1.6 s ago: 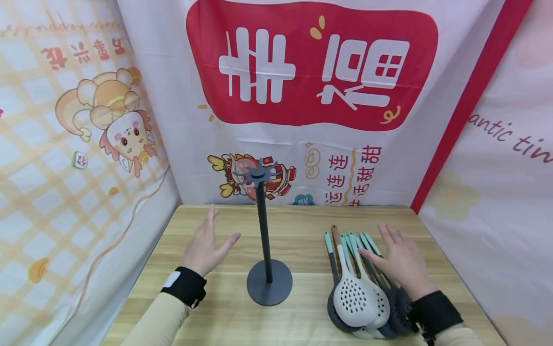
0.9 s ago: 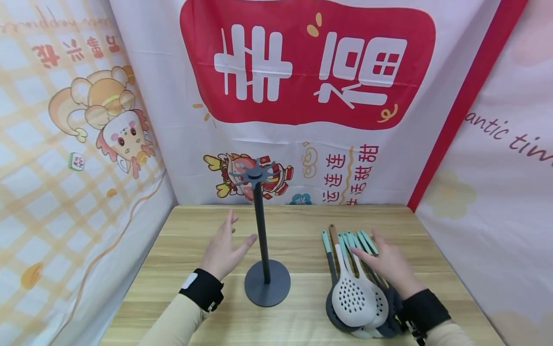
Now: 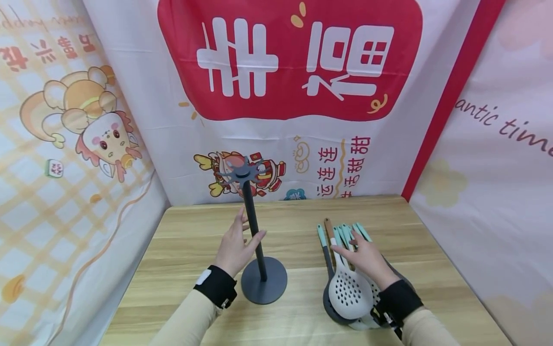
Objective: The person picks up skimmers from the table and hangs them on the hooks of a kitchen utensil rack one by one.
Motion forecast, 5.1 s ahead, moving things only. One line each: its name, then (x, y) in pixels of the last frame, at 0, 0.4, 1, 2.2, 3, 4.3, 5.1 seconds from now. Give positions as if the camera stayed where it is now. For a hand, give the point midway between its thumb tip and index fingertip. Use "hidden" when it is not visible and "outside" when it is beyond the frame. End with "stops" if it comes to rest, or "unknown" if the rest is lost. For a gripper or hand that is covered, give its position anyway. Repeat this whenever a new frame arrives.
right hand: (339, 237) (331, 242) (327, 247) (326, 254) stops

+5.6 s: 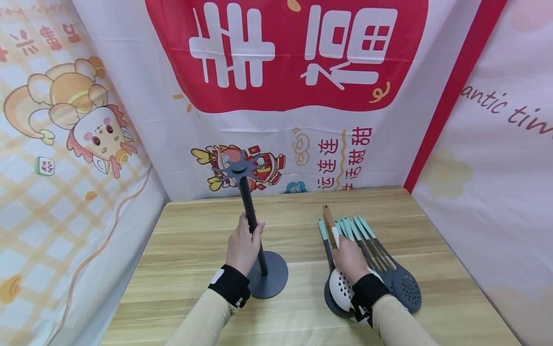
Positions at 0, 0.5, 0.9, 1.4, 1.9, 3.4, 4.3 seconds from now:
white skimmer with wooden handle: (340, 259) (343, 257) (343, 254) (341, 250) (336, 246) (323, 242) (318, 240)
right hand: (332, 246) (335, 241) (336, 238) (335, 235) (328, 231) (313, 225) (308, 225)

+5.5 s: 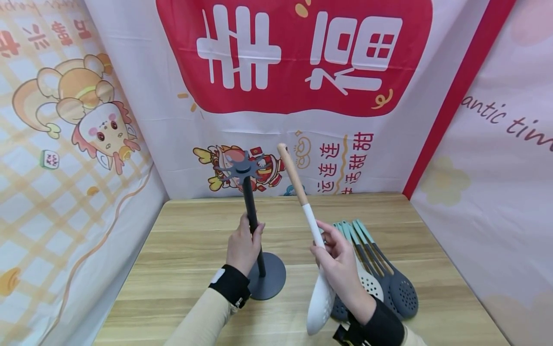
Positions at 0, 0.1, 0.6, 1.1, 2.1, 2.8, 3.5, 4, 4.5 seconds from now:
white skimmer with wooden handle: (318, 242) (318, 243) (317, 246) (317, 248) (314, 249) (313, 251) (312, 252) (311, 250) (308, 245)
right hand: (309, 233) (308, 234) (307, 238) (308, 241) (305, 244) (303, 245) (302, 246) (301, 245) (299, 239)

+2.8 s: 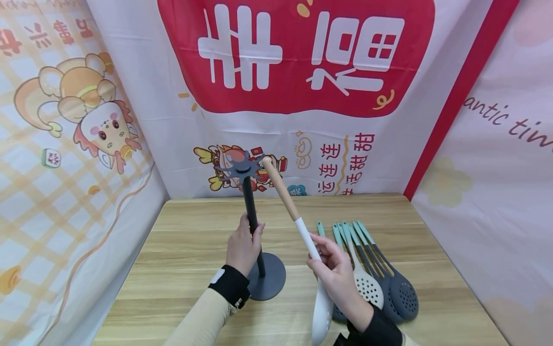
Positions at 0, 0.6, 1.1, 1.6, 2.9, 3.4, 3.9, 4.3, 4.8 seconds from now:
white skimmer with wooden handle: (314, 253) (313, 253) (312, 251) (309, 246) (297, 240) (291, 238) (287, 235) (285, 233) (283, 231)
right hand: (304, 246) (303, 247) (302, 246) (300, 240) (289, 237) (284, 235) (281, 232) (279, 230) (276, 228)

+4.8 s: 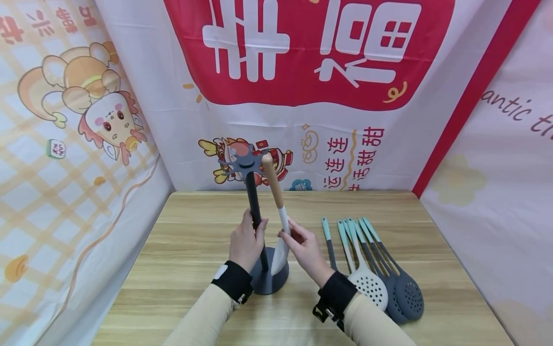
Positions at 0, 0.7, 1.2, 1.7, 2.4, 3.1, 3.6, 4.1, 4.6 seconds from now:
right hand: (279, 223) (275, 224) (274, 225) (284, 226) (312, 226) (325, 234) (326, 243) (327, 248) (325, 260)

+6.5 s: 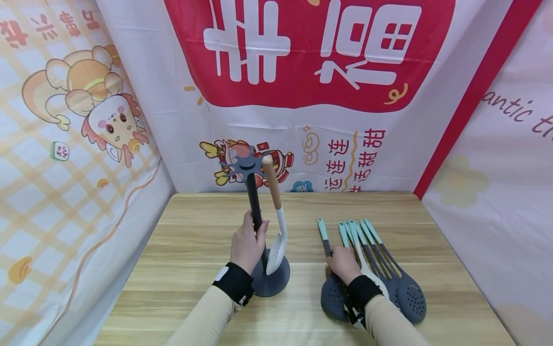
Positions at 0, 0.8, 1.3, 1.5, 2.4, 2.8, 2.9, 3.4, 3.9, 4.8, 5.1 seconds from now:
gray skimmer with mint handle: (331, 262) (329, 256) (329, 250) (329, 247) (326, 242) (327, 239) (326, 238) (325, 235) (320, 234) (310, 236) (305, 237)
right hand: (324, 258) (322, 246) (324, 239) (324, 236) (319, 234) (321, 233) (320, 233) (319, 231) (314, 232) (304, 234) (299, 237)

